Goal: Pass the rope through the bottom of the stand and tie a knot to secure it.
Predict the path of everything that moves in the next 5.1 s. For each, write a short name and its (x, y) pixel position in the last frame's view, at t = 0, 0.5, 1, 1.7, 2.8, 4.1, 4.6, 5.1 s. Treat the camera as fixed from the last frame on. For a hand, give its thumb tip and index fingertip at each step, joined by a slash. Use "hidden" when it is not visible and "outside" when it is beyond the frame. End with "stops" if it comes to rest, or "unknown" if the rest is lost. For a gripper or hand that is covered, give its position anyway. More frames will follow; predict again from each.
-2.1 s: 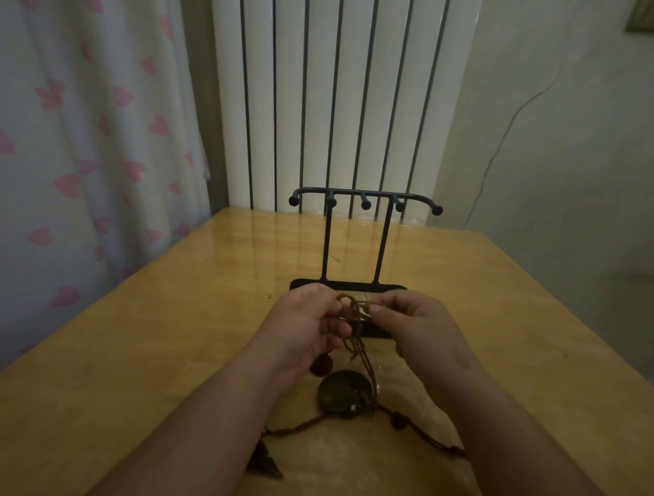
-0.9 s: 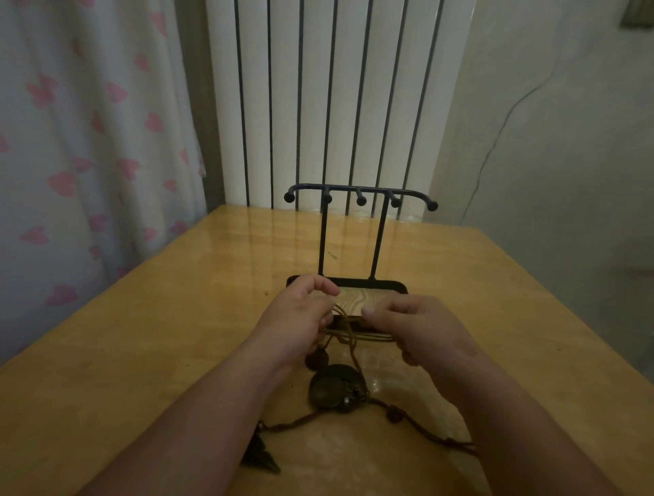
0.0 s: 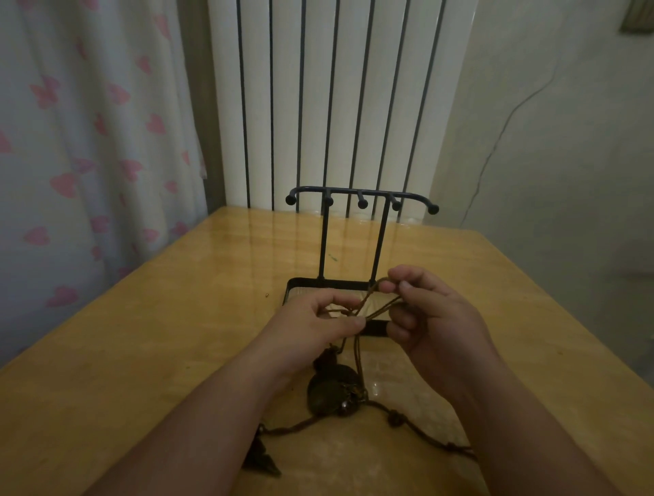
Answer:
brown cord necklace with round pendants: (357, 356) (353, 354) (353, 360) (354, 349) (354, 359) (347, 364) (349, 366) (350, 369)
left hand: (366, 313)/(369, 298) (354, 303)/(366, 308) (353, 301)/(365, 312) (343, 305)/(356, 309) (339, 298)/(347, 287) (350, 302)/(351, 301) (362, 310)/(370, 308) (353, 311)/(357, 320)
right hand: (396, 290)/(381, 276) (427, 286)/(414, 273) (351, 312)/(359, 292) (442, 265)/(423, 261) (381, 315)/(364, 304) (372, 297)/(356, 313) (372, 307)/(359, 331) (361, 309)/(356, 314)

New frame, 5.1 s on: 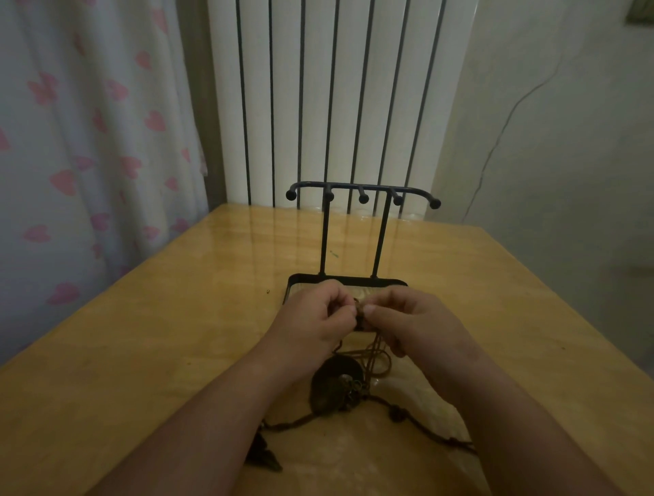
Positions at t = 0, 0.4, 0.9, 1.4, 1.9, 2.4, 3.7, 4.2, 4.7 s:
left hand: (354, 307)/(358, 315) (357, 312)/(359, 324) (365, 323)/(368, 334) (359, 310)/(365, 319) (359, 311)/(363, 319) (355, 313)/(359, 317) (359, 315)/(362, 325) (358, 318)/(365, 329) (358, 310)/(365, 326)
right hand: (362, 305)/(357, 310) (359, 320)/(357, 324) (358, 330)/(363, 332) (362, 314)/(363, 318) (362, 317)/(363, 321) (360, 319)/(362, 324) (357, 319)/(362, 324) (357, 317)/(360, 324) (360, 311)/(358, 321)

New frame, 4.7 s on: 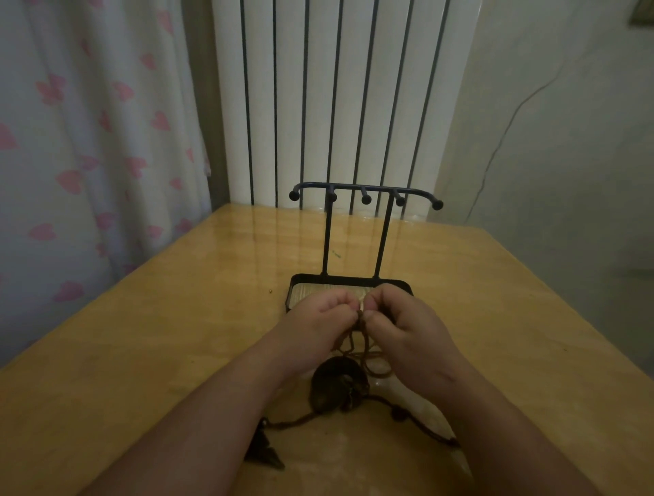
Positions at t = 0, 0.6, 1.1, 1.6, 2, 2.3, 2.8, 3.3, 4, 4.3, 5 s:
left hand: (360, 310)/(367, 325) (359, 313)/(364, 322) (361, 318)/(366, 329) (351, 301)/(357, 314) (354, 306)/(361, 320) (354, 302)/(363, 315) (357, 302)/(361, 317) (352, 304)/(363, 312) (351, 299)/(362, 312) (349, 298)/(360, 310) (355, 304)/(368, 308)
right hand: (362, 311)/(360, 320) (359, 319)/(363, 324) (357, 323)/(361, 327) (365, 306)/(362, 309) (364, 314)/(364, 317) (363, 309)/(362, 313) (365, 304)/(360, 310) (364, 302)/(359, 307) (360, 308)/(357, 304) (373, 299)/(367, 302) (370, 299)/(362, 300)

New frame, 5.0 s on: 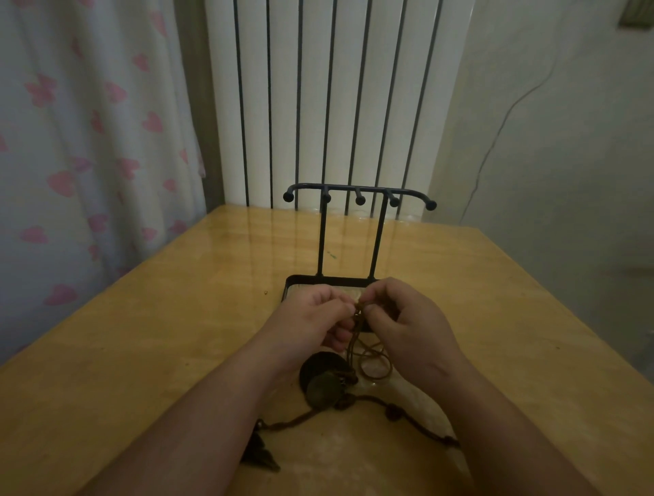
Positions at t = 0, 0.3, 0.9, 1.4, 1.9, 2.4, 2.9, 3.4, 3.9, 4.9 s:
left hand: (350, 305)/(362, 309) (353, 308)/(363, 311) (339, 301)/(347, 320) (341, 308)/(348, 307) (332, 304)/(350, 304) (344, 310)/(357, 309) (327, 305)/(338, 313) (339, 305)/(342, 305) (337, 304)/(340, 305) (336, 299)/(347, 297)
right hand: (364, 300)/(356, 301) (368, 299)/(361, 298) (390, 315)/(382, 295) (367, 287)/(367, 327) (383, 289)/(377, 295) (348, 317)/(352, 296) (433, 272)/(436, 288) (378, 306)/(372, 286) (346, 332)/(341, 330) (428, 285)/(432, 272)

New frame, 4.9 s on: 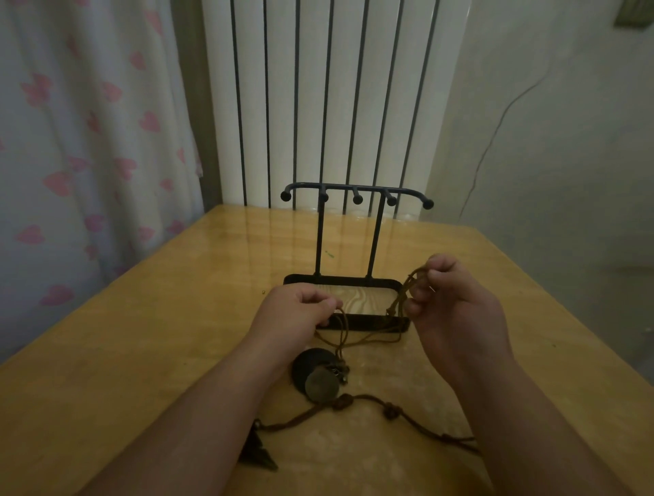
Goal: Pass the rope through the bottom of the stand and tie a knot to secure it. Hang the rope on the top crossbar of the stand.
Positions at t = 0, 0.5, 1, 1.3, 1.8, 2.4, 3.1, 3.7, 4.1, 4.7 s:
brown cord necklace with round pendants: (342, 348) (342, 352) (333, 356) (332, 358) (333, 358) (327, 353) (308, 349) (311, 352) (319, 366) (321, 356)
left hand: (334, 298)/(345, 296) (322, 299)/(336, 299) (296, 319)/(327, 289) (298, 316)/(326, 278) (325, 296)/(335, 262) (326, 286)/(335, 302) (273, 246)/(291, 267) (288, 264)/(288, 253) (370, 295)/(380, 291) (370, 312)/(369, 300)
right hand: (425, 284)/(429, 270) (420, 282)/(408, 279) (427, 302)/(411, 294) (424, 293)/(404, 286) (420, 304)/(401, 272) (439, 255)/(396, 264) (389, 307)/(375, 299) (407, 280)/(401, 267) (380, 292)/(387, 270) (388, 286)/(410, 270)

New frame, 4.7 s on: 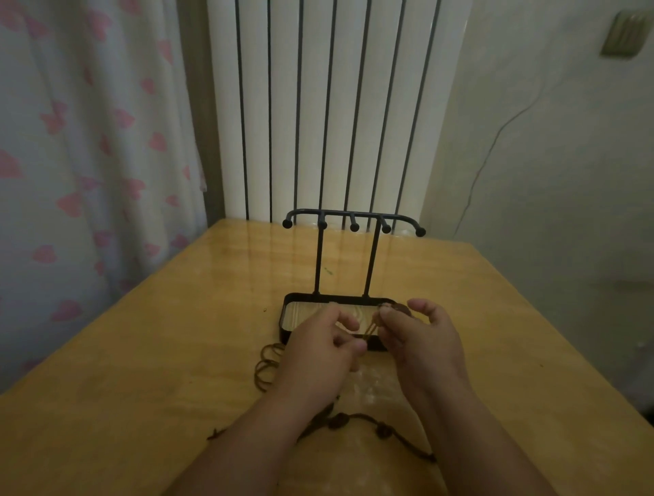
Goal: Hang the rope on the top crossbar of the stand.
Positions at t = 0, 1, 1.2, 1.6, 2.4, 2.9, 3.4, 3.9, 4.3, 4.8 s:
brown cord necklace with round pendants: (318, 376) (317, 369) (319, 366) (321, 361) (317, 354) (325, 338) (326, 330) (332, 328) (337, 326) (341, 317)
left hand: (365, 335)/(364, 324) (352, 310)/(361, 306) (349, 332)/(368, 299) (333, 261)/(341, 258) (319, 255)/(324, 236) (295, 228)/(296, 222) (295, 228)/(305, 197) (273, 217)/(276, 202) (272, 217)/(272, 204) (295, 206)/(297, 194)
right hand: (381, 310)/(403, 295) (353, 318)/(371, 306) (361, 309)/(371, 307) (338, 310)/(333, 306) (328, 261)/(324, 277) (349, 232)/(343, 251) (359, 227)/(356, 242) (345, 201)/(350, 213) (343, 194)/(348, 208) (343, 178)/(347, 189)

